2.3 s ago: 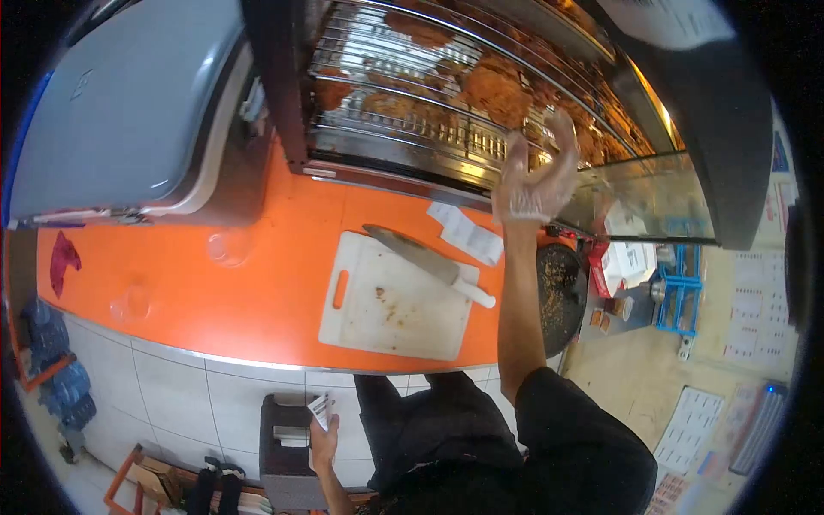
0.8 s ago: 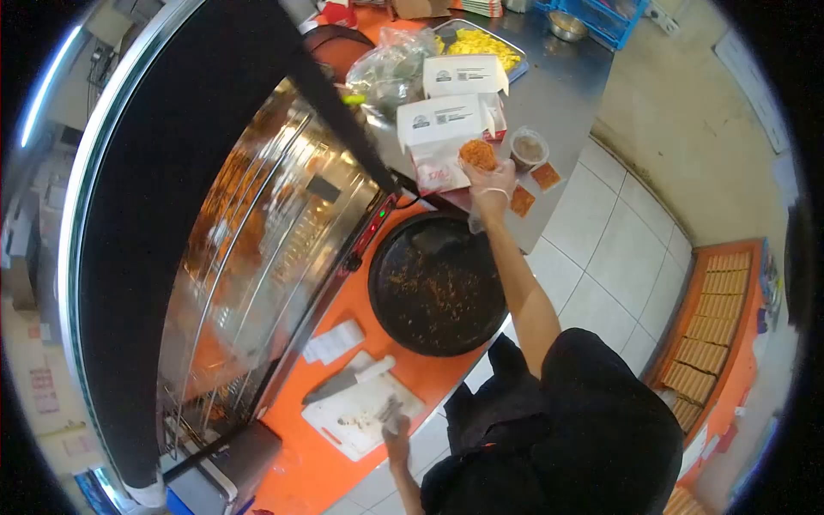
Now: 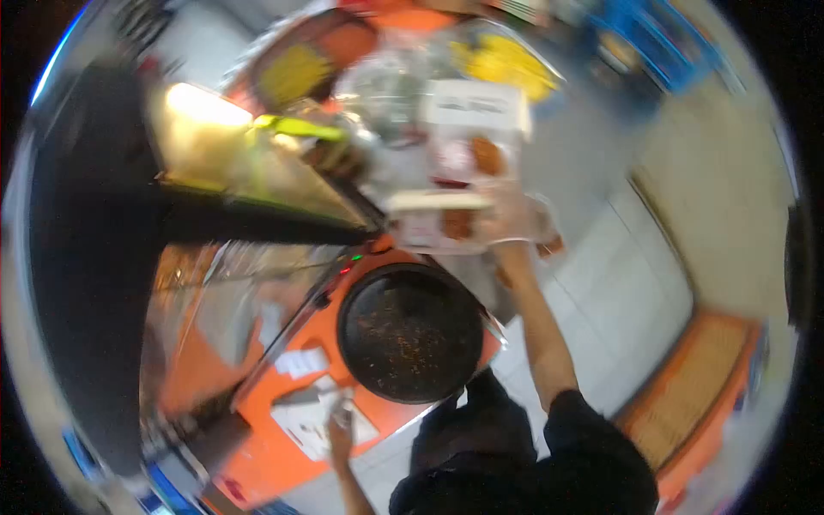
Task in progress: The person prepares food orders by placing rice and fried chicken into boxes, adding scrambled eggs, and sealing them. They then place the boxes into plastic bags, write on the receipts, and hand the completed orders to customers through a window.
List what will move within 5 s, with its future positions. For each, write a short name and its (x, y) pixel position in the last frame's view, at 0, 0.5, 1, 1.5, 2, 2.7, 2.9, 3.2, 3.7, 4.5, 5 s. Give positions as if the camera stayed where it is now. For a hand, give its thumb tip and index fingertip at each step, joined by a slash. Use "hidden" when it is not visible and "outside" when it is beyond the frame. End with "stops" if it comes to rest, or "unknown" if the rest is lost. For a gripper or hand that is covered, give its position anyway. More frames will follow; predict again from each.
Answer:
long printed order receipt: (344, 404) (341, 459) (367, 494) (282, 460) (252, 441) (205, 403) (194, 433) (233, 428) (233, 447) (567, 391) (398, 226)
glass food warmer door: (245, 303) (227, 338) (210, 379) (188, 413) (196, 400) (207, 381) (202, 388) (205, 374) (204, 372) (220, 341) (220, 341)
left hand: (349, 410)/(342, 399) (345, 457)/(335, 450) (370, 490)/(368, 486) (281, 455)/(278, 449) (220, 405)/(202, 395) (208, 401)/(201, 397) (192, 424)/(190, 419) (228, 420)/(209, 414) (235, 440)/(213, 443) (574, 393)/(589, 375) (412, 216)/(395, 215)
right hand: (485, 220)/(489, 203) (326, 429)/(324, 425) (221, 403)/(215, 394) (236, 433)/(233, 427) (274, 447)/(277, 445) (315, 433)/(324, 437) (349, 437)/(351, 437) (396, 442)/(406, 444) (509, 467)/(510, 469) (682, 355)/(673, 342) (510, 151)/(516, 158)

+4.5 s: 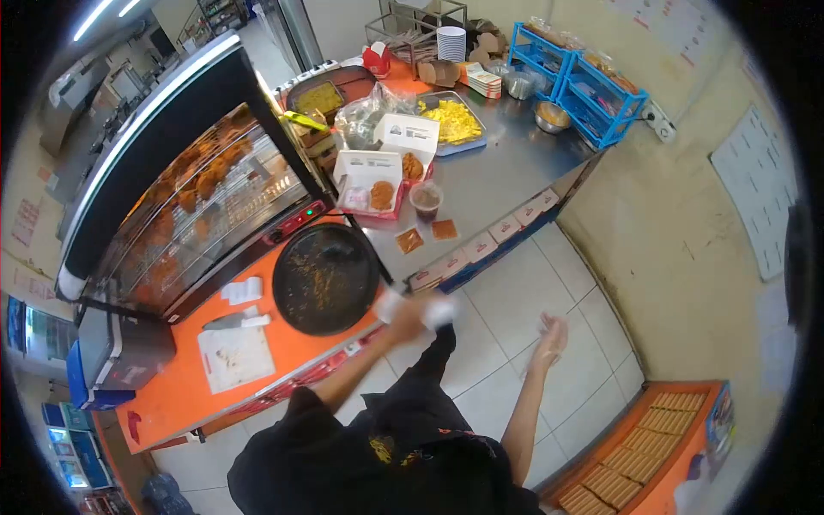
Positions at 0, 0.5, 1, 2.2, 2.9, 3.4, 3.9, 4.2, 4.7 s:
long printed order receipt: (422, 310) (339, 191) (326, 169) (484, 66) (437, 78) (398, 79) (426, 140) (446, 151) (450, 148)
red and white meal box: (368, 185) (369, 189) (366, 162) (512, 177) stops
red and white meal box: (407, 148) (406, 149) (422, 127) (550, 148) stops
fried chicken piece: (381, 196) (381, 194) (384, 160) (520, 168) stops
left hand: (432, 320)/(442, 297) (349, 187)/(340, 186) (334, 162)/(330, 165) (462, 54)/(460, 52) (417, 57)/(407, 55) (374, 71)/(392, 68) (403, 133)/(420, 130) (430, 138)/(435, 142) (438, 134)/(436, 137)
right hand: (561, 316)/(554, 311) (423, 162)/(432, 172) (457, 131)/(460, 127) (514, 70)/(514, 78) (480, 94)/(477, 100) (451, 96)/(450, 99) (425, 107)/(422, 105) (439, 95)/(435, 94) (426, 100)/(426, 91)

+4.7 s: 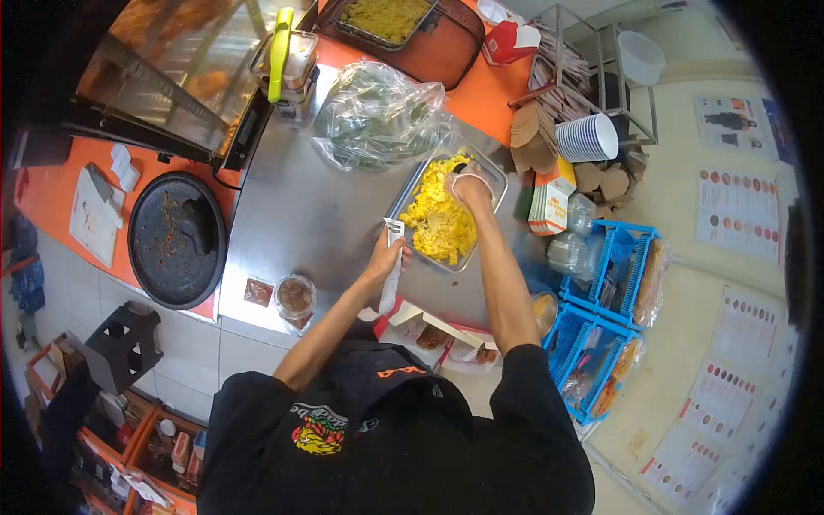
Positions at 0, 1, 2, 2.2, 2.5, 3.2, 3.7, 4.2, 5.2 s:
long printed order receipt: (391, 264) (387, 264) (383, 312) (380, 314) (380, 313) (461, 341) (545, 378) (563, 401) (530, 388)
metal serving ladle: (461, 170) (417, 219) (413, 326) (405, 319) (425, 340) (431, 228) stops
left hand: (404, 235)/(402, 228) (381, 225)/(405, 235) (384, 326)/(385, 315) (386, 328)/(385, 318) (385, 326)/(385, 314) (474, 341)/(484, 316) (560, 365)/(577, 327) (576, 385)/(596, 359) (544, 369)/(571, 319)
right hand: (458, 174)/(478, 159) (417, 236)/(432, 212) (416, 335)/(432, 327) (409, 338)/(420, 323) (427, 362)/(436, 345) (536, 289)/(539, 275) (598, 374)/(595, 372) (506, 359)/(509, 364) (486, 267)/(474, 273)

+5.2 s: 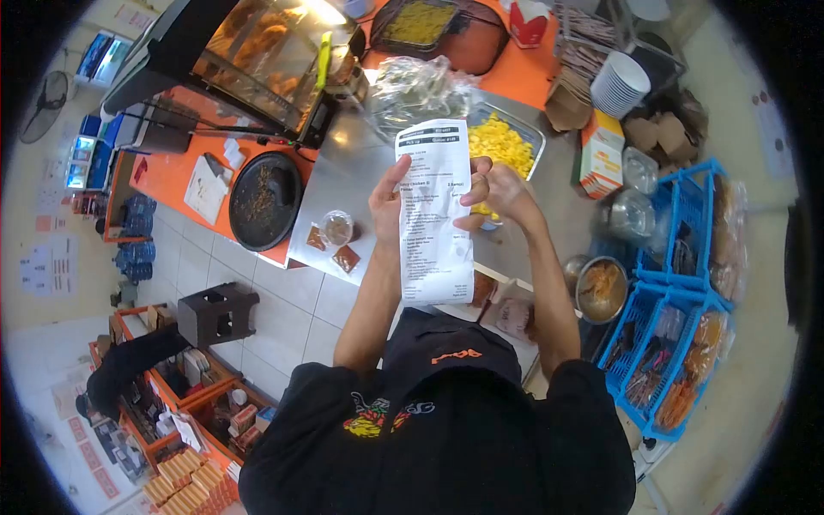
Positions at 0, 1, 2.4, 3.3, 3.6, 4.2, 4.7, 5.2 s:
long printed order receipt: (435, 212) (316, 101) (327, 115) (385, 218) (415, 251) (442, 325) (453, 319) (515, 363)
small green leaf packet: hidden hidden (419, 95) (443, 302) stops
small green leaf packet: hidden hidden hidden hidden (539, 330) (528, 295) (514, 299) (514, 298)
left hand: (407, 152)/(469, 129) (315, 82)/(344, 67) (330, 96)/(351, 86) (404, 215)/(425, 194) (432, 259)/(449, 228) (437, 272)/(494, 272) (434, 255)/(510, 246) (514, 370)/(544, 349)
right hand: (469, 169)/(469, 185) (407, 76)/(404, 70) (418, 96)/(424, 93) (444, 301)/(442, 290) (532, 323)/(537, 319) (526, 303)/(528, 301) (515, 310)/(528, 308) (586, 320)/(597, 314)

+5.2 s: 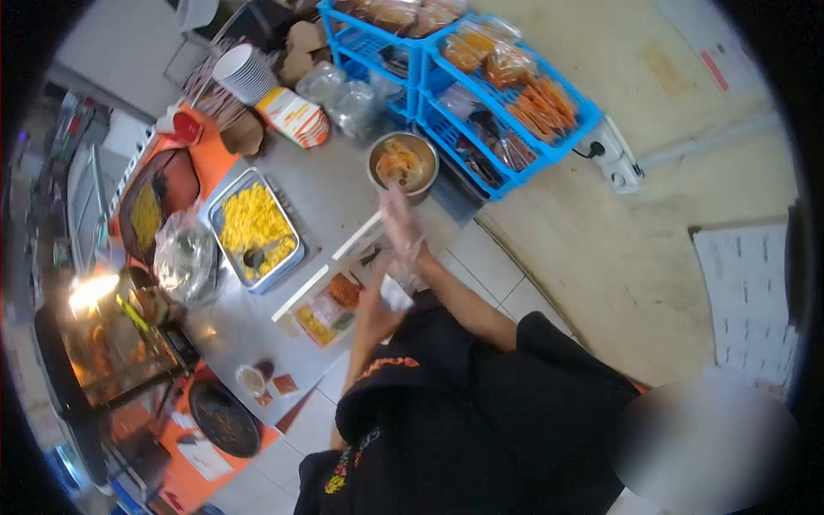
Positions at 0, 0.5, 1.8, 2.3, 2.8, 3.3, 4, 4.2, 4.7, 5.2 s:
long printed order receipt: (394, 294) (321, 316) (320, 352) (319, 349) (310, 360) (314, 350) (300, 351) (304, 361) (298, 350) (288, 319)
brown sauce packet: hidden hidden hidden (489, 154) (350, 297) (348, 310) stops
dark brown sauce packet: hidden hidden hidden (492, 147) (370, 286) (366, 294) (369, 256) (368, 252) (374, 271) (374, 271)
left hand: (405, 297)/(390, 259) (341, 309)/(328, 292) (334, 340)/(322, 326) (321, 337)/(324, 325) (311, 347)/(306, 338) (317, 339)/(306, 329) (307, 339)/(296, 330) (310, 349)/(301, 341) (306, 339)/(295, 327) (304, 296)/(279, 295)
right hand: (382, 202)/(395, 184) (458, 144)/(471, 135) (475, 153)/(487, 147) (492, 146)/(490, 151) (355, 298)/(348, 289) (352, 311)/(351, 287) (368, 252)/(365, 248) (367, 246)/(360, 237) (377, 277)/(378, 268) (260, 252)/(269, 226)

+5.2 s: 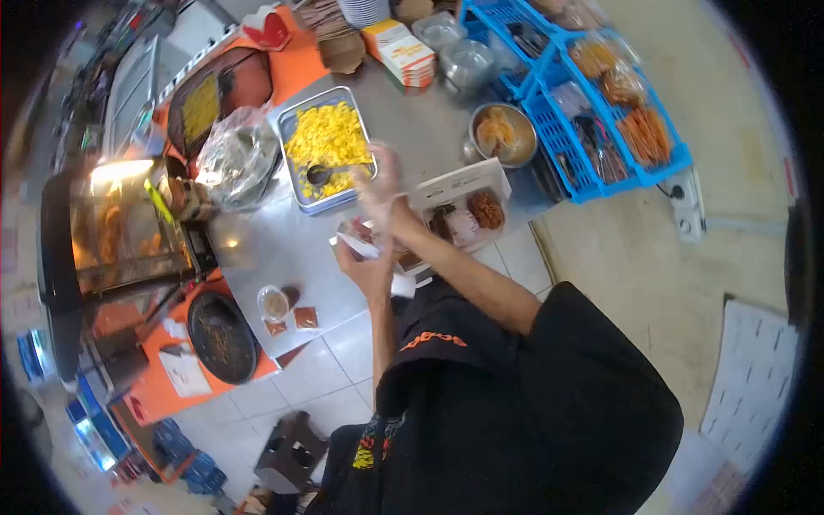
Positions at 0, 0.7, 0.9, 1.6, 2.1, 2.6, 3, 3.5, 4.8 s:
long printed order receipt: (362, 246) (301, 190) (276, 200) (368, 282) (360, 304) (464, 437) (535, 462) (546, 492) outside
red and white meal box: (393, 247) (393, 247) (393, 247) (390, 242) (391, 264) (464, 401) (514, 450) (520, 497) outside
red and white meal box: (463, 210) (463, 210) (463, 210) (463, 210) (467, 210) (453, 185) (467, 367) (464, 495) outside
fried chicken piece: hidden hidden hidden (410, 225) (399, 241) (463, 373) (501, 434) (509, 492) outside
brown sauce packet: (409, 260) hidden hidden (408, 261) (410, 269) (477, 396) (518, 444) (517, 495) outside
dark brown sauce packet: (440, 225) (440, 225) (440, 225) (440, 225) (437, 231) (459, 356) (468, 428) (473, 484) outside
left hand: (390, 226)/(359, 217) (308, 203)/(292, 190) (289, 206)/(262, 189) (368, 276)/(346, 273) (364, 301)/(359, 298) (466, 441)/(461, 440) (530, 465)/(530, 461) (544, 499)/(544, 492) outside
right hand: (356, 163)/(374, 140) (315, 236)/(317, 221) (310, 179)/(307, 166) (487, 185)/(483, 181) (507, 206)/(503, 205) (471, 180)/(464, 172) (458, 313)/(448, 301) (452, 500)/(447, 494) outside

